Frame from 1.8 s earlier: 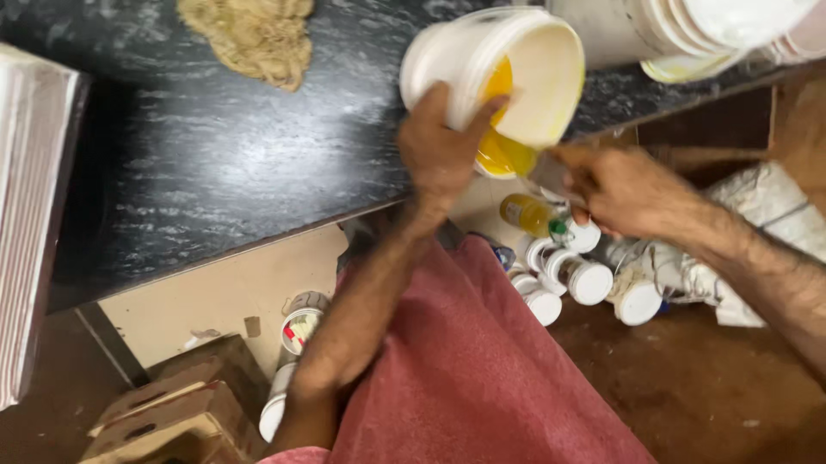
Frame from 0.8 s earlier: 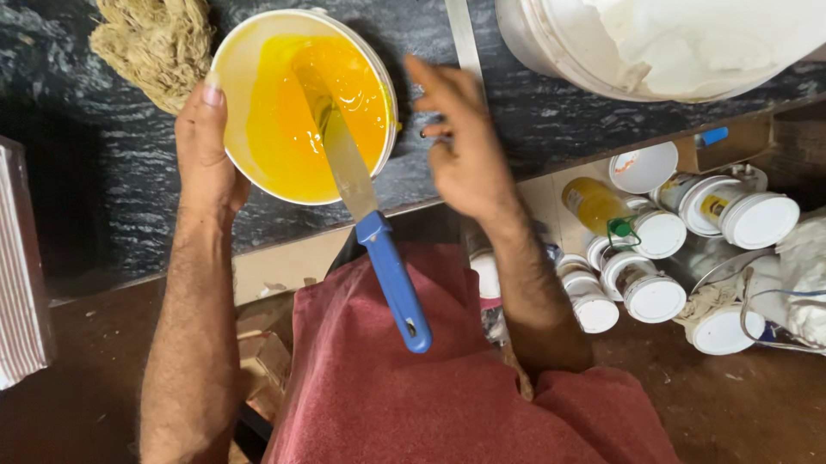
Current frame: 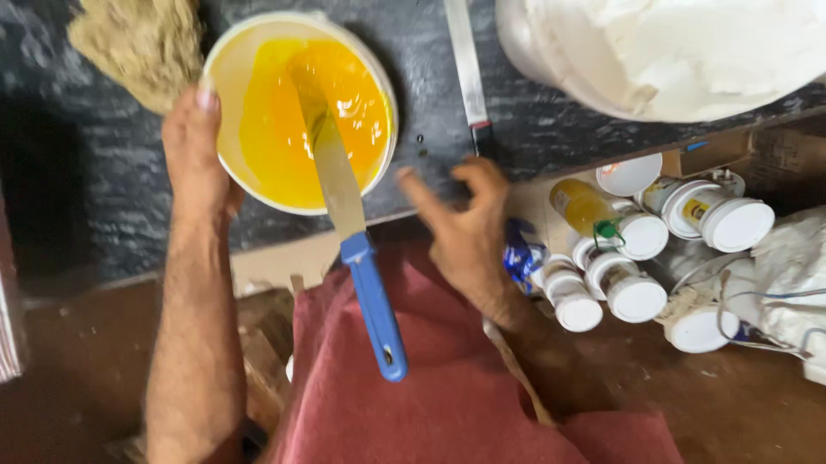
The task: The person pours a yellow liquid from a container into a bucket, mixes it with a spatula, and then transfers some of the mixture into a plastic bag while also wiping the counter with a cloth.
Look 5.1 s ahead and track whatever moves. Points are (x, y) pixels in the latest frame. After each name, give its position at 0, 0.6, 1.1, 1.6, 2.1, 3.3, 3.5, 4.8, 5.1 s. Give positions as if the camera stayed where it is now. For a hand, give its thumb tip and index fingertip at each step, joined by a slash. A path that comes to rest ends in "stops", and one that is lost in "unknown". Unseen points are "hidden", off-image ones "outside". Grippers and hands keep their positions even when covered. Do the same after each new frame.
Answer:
small white bucket of yellow glaze: (299, 113) (263, 118) (271, 125) (266, 132) (261, 134) (272, 133) (271, 137) (301, 128) (370, 88)
blue-handled spatula: (348, 226) (305, 210) (309, 217) (309, 226) (303, 225) (317, 215) (319, 218) (360, 218) (438, 175)
left hand: (204, 93)/(232, 94) (170, 92)/(207, 81) (175, 95)/(209, 80) (169, 107)/(206, 94) (161, 112)/(195, 103) (178, 106)/(209, 103) (178, 113)/(209, 116) (215, 121)/(234, 122) (274, 74)/(287, 101)
right hand: (431, 201)/(399, 176) (471, 157)/(429, 133) (464, 156)/(389, 116) (410, 151)/(345, 102) (403, 229)/(343, 157) (373, 161)/(315, 141) (391, 191)/(342, 179) (460, 216)/(406, 188) (452, 130)/(466, 77)

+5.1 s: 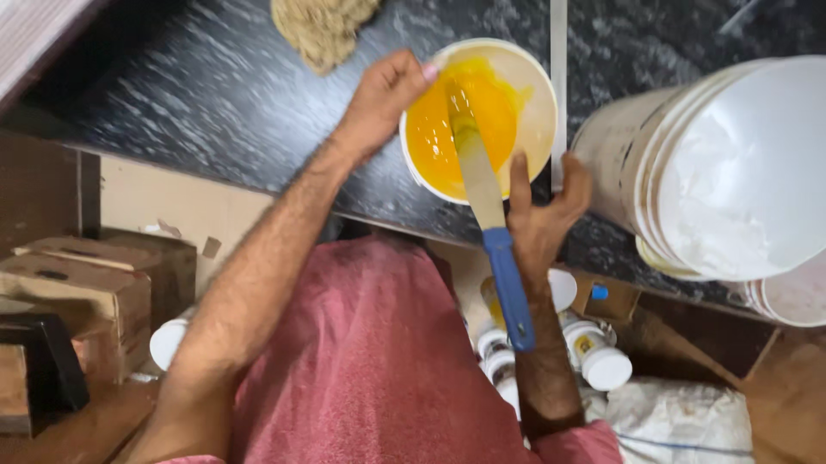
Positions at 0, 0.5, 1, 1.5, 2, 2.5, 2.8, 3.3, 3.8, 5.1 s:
small white bucket of yellow glaze: (478, 122) (505, 126) stops
blue-handled spatula: (490, 217) (519, 206) (519, 206) (519, 206) (519, 206) (519, 206) (453, 209) (574, 214) hidden (645, 228)
frayed tan cloth: (323, 23) outside outside (353, 11) (359, 3) stops
left hand: (426, 67)/(414, 90) outside outside outside outside outside (436, 21)/outside (415, 39)/outside (428, 59)/outside (422, 35)/outside
right hand: (522, 191)/(559, 163) (434, 243)/(417, 207) (305, 7)/outside (330, 45)/(343, 25) (340, 120)/(332, 97) (506, 347)/(586, 277) (377, 378)/(428, 242) (603, 259)/(672, 255) (565, 155)/(618, 150) (646, 202)/(679, 203)

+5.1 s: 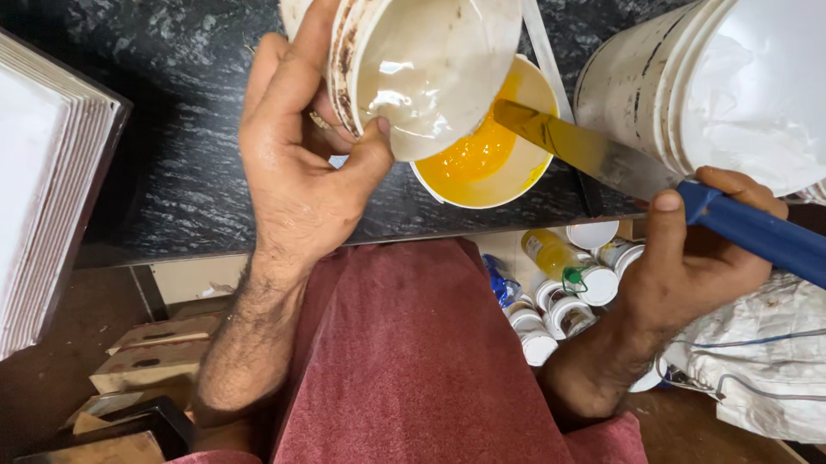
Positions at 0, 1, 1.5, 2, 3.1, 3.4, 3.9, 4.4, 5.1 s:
small white bucket of yellow glaze: (488, 142) (488, 142) (488, 142) (488, 142) (488, 142) (488, 142) (488, 142) (483, 132) (463, 145)
blue-handled spatula: (671, 191) (653, 170) (552, 210) (583, 132) (533, 145) (594, 185) (577, 44) (614, 92) (597, 110)
frayed tan cloth: (297, 52) (297, 52) (297, 52) (297, 52) (297, 52) (310, 54) (293, 140) (288, 159) (288, 159)
stained white plastic tub: (416, 62) (412, 70) (389, 44) outside hidden hidden hidden hidden hidden
left hand: (376, 126)/(333, 17) (384, 124)/(335, 34) (347, 100)/outside outside outside (328, 111)/(302, 62) (326, 154)/(289, 148) (429, 122)/(420, 75) (424, 124)/(426, 85)
right hand: (666, 192)/(702, 185) (625, 166)/(663, 154) (514, 185)/(520, 176) (521, 113)/(532, 98) (474, 108)/(486, 96) (533, 161)/(544, 145) (512, 93)/(553, 67) (594, 155)/(596, 116) (605, 174)/(546, 121)

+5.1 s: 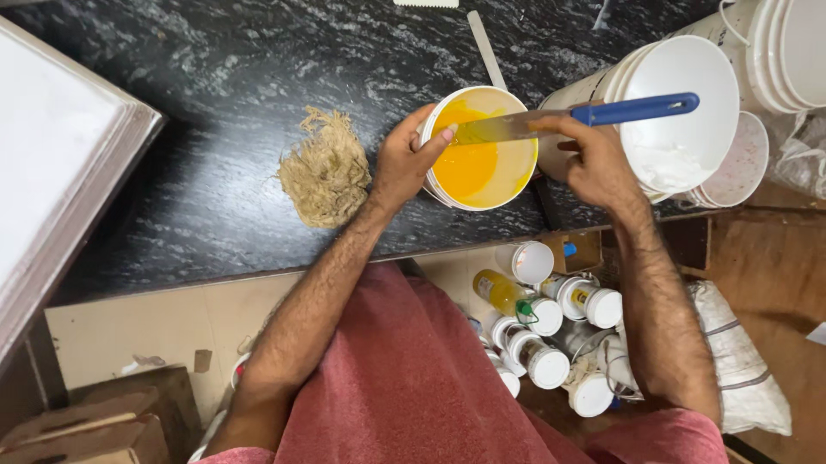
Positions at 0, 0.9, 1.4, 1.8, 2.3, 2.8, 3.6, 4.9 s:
small white bucket of yellow glaze: (478, 148) (473, 146) (470, 141) (470, 141) (470, 141) (457, 147) (444, 138) (433, 145)
blue-handled spatula: (573, 117) (567, 148) (571, 146) (571, 146) (556, 144) (570, 129) (551, 190) (578, 161)
frayed tan cloth: (324, 170) (324, 170) (334, 156) (384, 221) (338, 199) (317, 183) stops
left hand: (448, 132)/(444, 107) (450, 131)/(441, 107) (378, 171)/(334, 116) (367, 191)/(365, 187) (344, 166)/(330, 161) (435, 166)/(429, 124) (442, 179)/(419, 122) (431, 177)/(410, 133)
right hand: (581, 164)/(537, 128) (568, 204)/(518, 153) (527, 247)/(513, 189) (422, 275)/(410, 231) (527, 184)/(528, 151) (518, 147)/(488, 112) (523, 181)/(502, 156) (507, 157)/(512, 145)

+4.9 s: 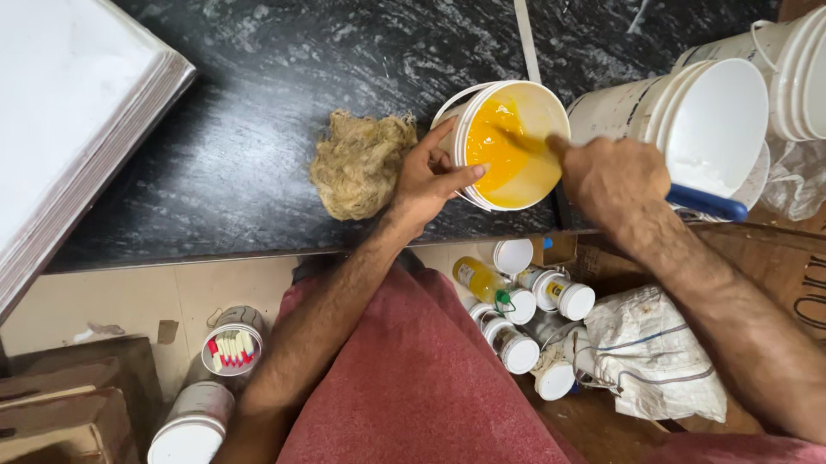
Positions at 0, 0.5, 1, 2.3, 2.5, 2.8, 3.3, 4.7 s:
blue-handled spatula: (617, 175) (623, 198) (608, 172) (606, 167) (611, 173) (618, 166) (608, 149) (618, 185)
left hand: (479, 174)/(456, 125) (485, 170)/(435, 117) (478, 174)/(432, 121) (474, 172)/(431, 124) (471, 167)/(437, 127) (473, 169)/(440, 131) (473, 173)/(427, 130) (480, 171)/(445, 128)
right hand: (560, 164)/(561, 152) (563, 181)/(554, 163) (564, 174)/(544, 147) (557, 174)/(537, 152) (565, 169)/(539, 146) (573, 168)/(543, 143) (556, 155)/(548, 135) (555, 169)/(548, 156)

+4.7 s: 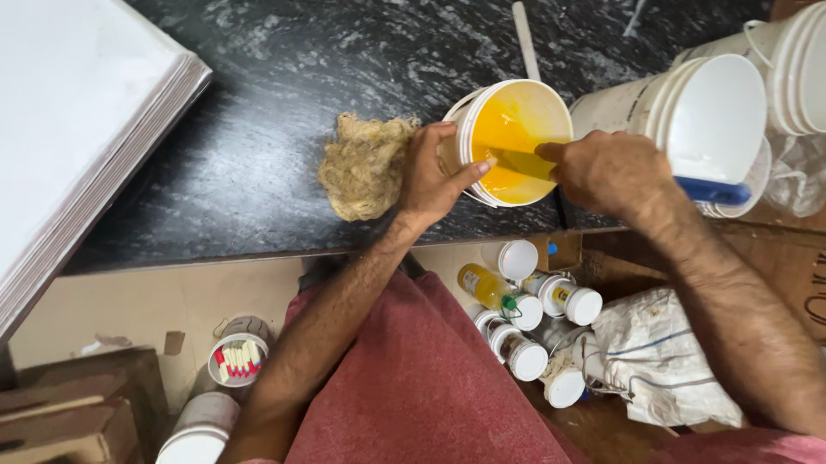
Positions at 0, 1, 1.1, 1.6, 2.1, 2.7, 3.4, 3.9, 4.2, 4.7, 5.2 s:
blue-handled spatula: (617, 177) (614, 167) (615, 147) (606, 178) (610, 181) (617, 163) (632, 153) (614, 185) (613, 179) (631, 176) (628, 170)
left hand: (482, 167)/(446, 127) (483, 169)/(449, 130) (481, 167)/(442, 127) (478, 165)/(447, 121) (478, 168)/(442, 127) (479, 162)/(443, 121) (488, 173)/(471, 149) (488, 163)/(464, 143) (487, 165)/(436, 118) (492, 168)/(448, 118) (490, 170)/(454, 125)
right hand: (556, 161)/(548, 150) (563, 166)/(551, 153) (568, 150)/(556, 129) (560, 173)/(536, 153) (563, 175)/(552, 158) (559, 154)/(553, 144) (587, 146)/(582, 119) (549, 171)/(541, 157) (555, 164)/(550, 160) (575, 168)/(562, 154) (578, 166)/(558, 149)

